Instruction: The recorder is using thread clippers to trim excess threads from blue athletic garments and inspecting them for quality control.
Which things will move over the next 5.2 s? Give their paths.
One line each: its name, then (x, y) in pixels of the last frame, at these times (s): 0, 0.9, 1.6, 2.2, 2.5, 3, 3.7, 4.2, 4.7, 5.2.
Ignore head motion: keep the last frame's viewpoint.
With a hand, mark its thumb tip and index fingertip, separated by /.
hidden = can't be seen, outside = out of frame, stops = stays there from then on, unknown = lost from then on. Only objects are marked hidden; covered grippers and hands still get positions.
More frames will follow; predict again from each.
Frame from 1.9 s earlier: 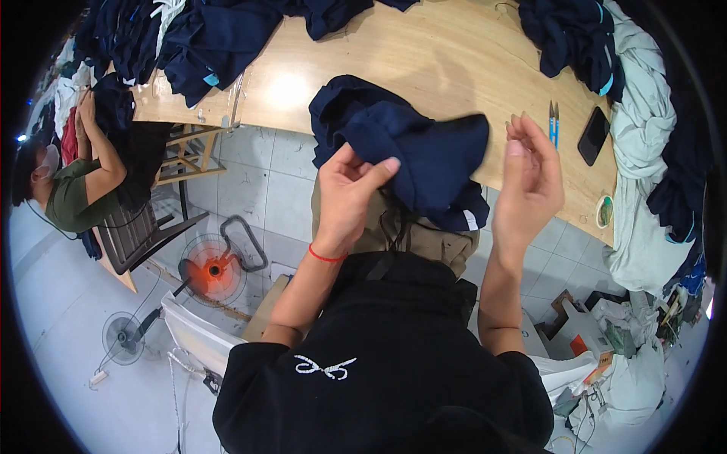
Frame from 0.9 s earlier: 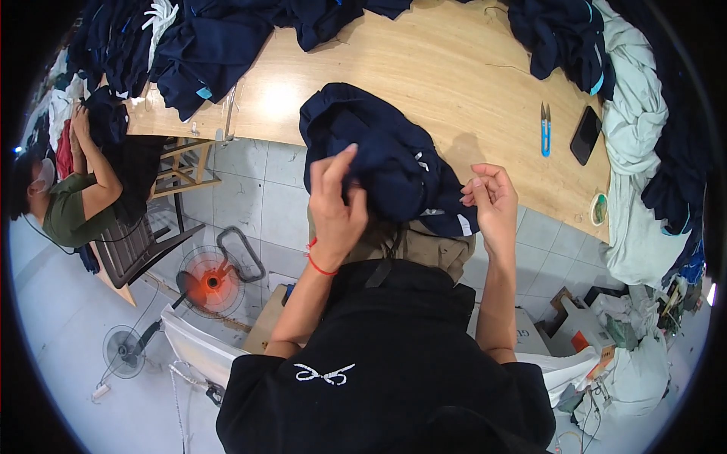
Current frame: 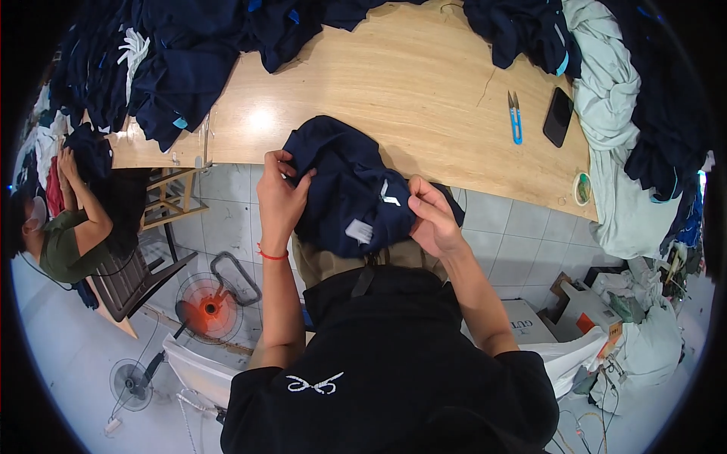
navy athletic shorts with white stripes: (346, 186) (364, 181) (367, 180) (377, 178) (388, 176) (376, 162) stops
left hand: (305, 168)/(289, 159) (271, 177)/(274, 155) (231, 189)/(228, 161) (284, 178)/(282, 180) (332, 181)/(311, 169) (390, 227)/(403, 191) (412, 225)/(420, 215) (429, 270)/(451, 241) (377, 243)/(406, 220) (414, 232)/(420, 200)
right hand: (407, 198)/(412, 203) (459, 184)/(459, 160) (511, 189)/(519, 147) (472, 178)/(494, 135) (481, 163)/(491, 133) (438, 245)/(418, 191) (423, 281)/(405, 218) (496, 253)/(415, 184) (480, 262)/(427, 186) (450, 261)/(411, 179)

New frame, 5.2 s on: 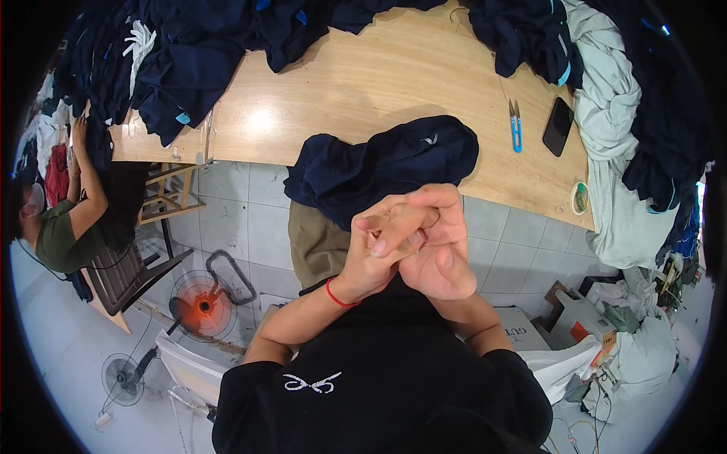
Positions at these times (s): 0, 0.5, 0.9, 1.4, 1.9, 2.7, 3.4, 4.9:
left hand: (413, 235)/(420, 204) (412, 273)/(433, 277) (380, 272)/(426, 182) (411, 247)/(427, 202) (433, 285)/(457, 222) (419, 263)/(424, 225) (331, 228)/(409, 167) (289, 247)/(400, 212)
right hand: (449, 264)/(413, 183) (515, 231)/(394, 206) (484, 232)/(429, 196) (447, 247)/(381, 218) (441, 235)/(463, 247) (429, 262)/(437, 245) (400, 248)/(360, 206) (355, 247)/(347, 240)

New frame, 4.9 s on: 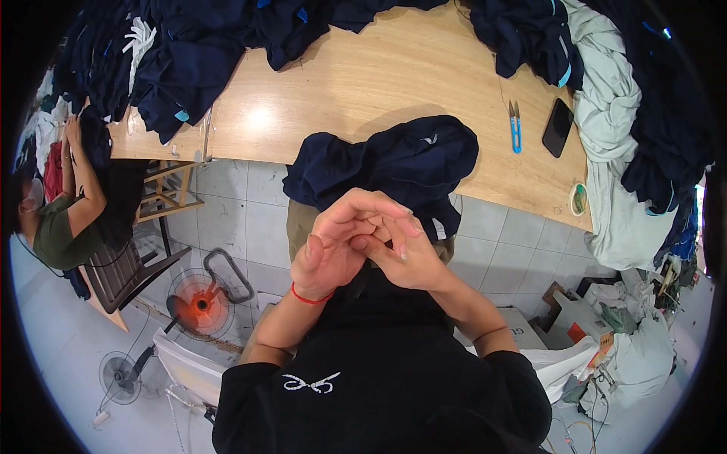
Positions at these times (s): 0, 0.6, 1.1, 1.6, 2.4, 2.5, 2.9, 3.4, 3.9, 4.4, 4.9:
left hand: (288, 246)/(400, 212) (246, 254)/(378, 227) (343, 268)/(427, 241) (342, 226)/(409, 268) (378, 275)/(430, 324) (386, 273)/(427, 321) (381, 270)/(404, 295) (366, 260)/(387, 304) (388, 259)/(419, 317) (356, 239)/(372, 232) (390, 245)/(409, 196)
right hand: (354, 246)/(346, 240) (347, 277)/(335, 240) (355, 273)/(347, 251) (356, 298)/(342, 258) (387, 318)/(344, 265) (378, 319)/(340, 267) (387, 317)/(347, 249) (386, 303)/(350, 251) (380, 309)/(347, 251) (442, 181)/(429, 177) (384, 249)/(383, 182)

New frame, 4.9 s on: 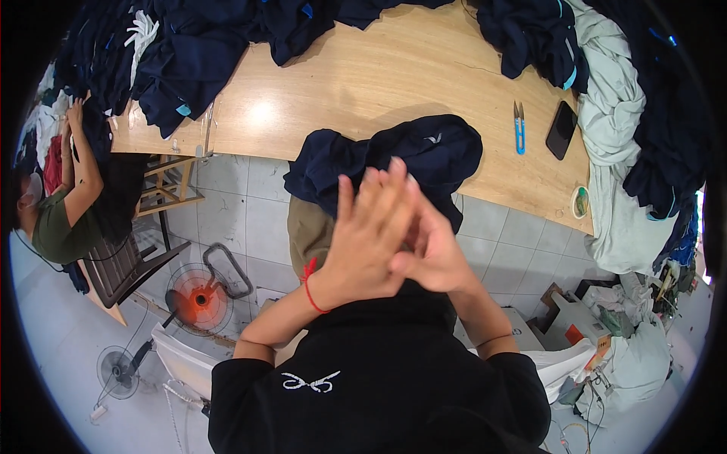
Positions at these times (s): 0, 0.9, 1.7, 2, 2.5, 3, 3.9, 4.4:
navy athletic shorts with white stripes: (384, 163) (384, 163) (384, 163) (384, 163) (384, 163) (384, 163) (368, 196) (385, 113)
left hand: (392, 243)/(413, 195) (413, 246)/(405, 167) (406, 275)/(409, 229) (406, 276)/(414, 244) (407, 257)/(411, 233) (400, 234)/(406, 229) (278, 184)/(280, 148) (293, 147)/(273, 121)
right hand: (387, 248)/(387, 180) (354, 260)/(354, 213) (400, 312)/(356, 252) (373, 241)/(364, 227) (377, 224)/(385, 211) (375, 221)/(403, 224) (472, 199)/(490, 192) (520, 134)/(526, 128)

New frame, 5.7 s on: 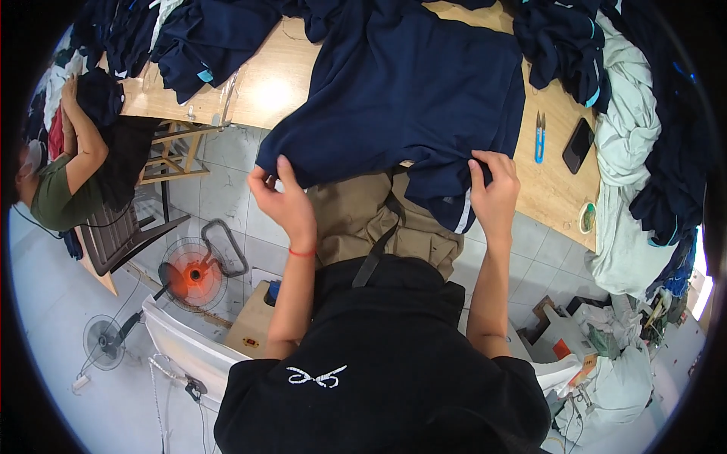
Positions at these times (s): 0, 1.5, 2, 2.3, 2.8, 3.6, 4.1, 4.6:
navy athletic shorts with white stripes: (409, 104) (419, 119) (407, 109) (406, 120) (410, 125) (436, 115) (431, 97) (445, 86)
white strip: hidden hidden hidden hidden hidden (421, 159) (410, 150) (367, 155)
left hand: (295, 158)/(281, 161) (273, 176)/(259, 155) (283, 159)/(296, 153) (267, 151)/(283, 154) (274, 172)/(283, 183) (405, 161)/(408, 170) (405, 165)/(403, 161) (368, 169)/(387, 133)
right hand: (478, 164)/(476, 154) (445, 169)/(447, 148) (468, 152)/(459, 142) (495, 134)/(472, 135) (507, 155)/(491, 175) (494, 154)/(490, 143) (417, 187)/(423, 150) (351, 166)/(355, 144)

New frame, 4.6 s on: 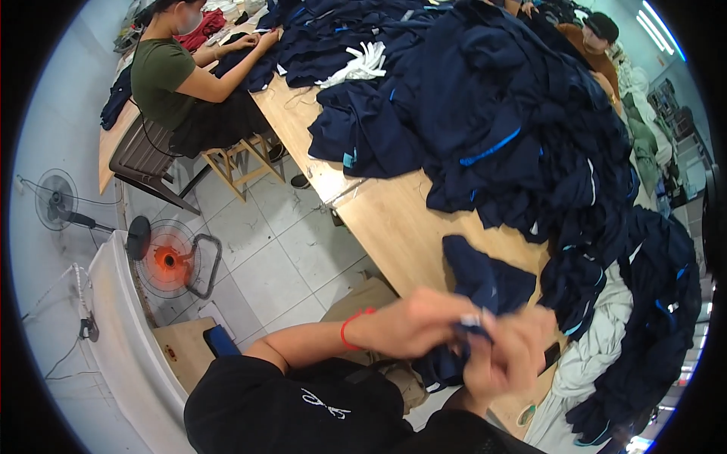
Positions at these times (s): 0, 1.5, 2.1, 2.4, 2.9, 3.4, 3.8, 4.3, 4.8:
navy athletic shorts with white stripes: (483, 289) (438, 284) (461, 279) stops
white strip: (471, 321) (488, 278) (506, 290) (492, 291) (439, 302) (454, 283) (442, 311) (447, 318) (449, 327)
left hand: (457, 325)/(478, 315) (381, 204)/(374, 208) (360, 184)/(379, 193) (491, 307)/(498, 287) (453, 296)/(448, 313) (457, 282)/(454, 279) (440, 317)/(443, 310) (449, 313)/(452, 307) (445, 330)/(448, 318)
right hand: (471, 324)/(484, 318) (502, 309)/(503, 306) (508, 298)/(507, 296) (486, 305)/(488, 296) (439, 321)/(441, 303) (436, 323)/(438, 326) (446, 330)/(450, 325) (451, 323)/(454, 320) (452, 321)/(451, 317)

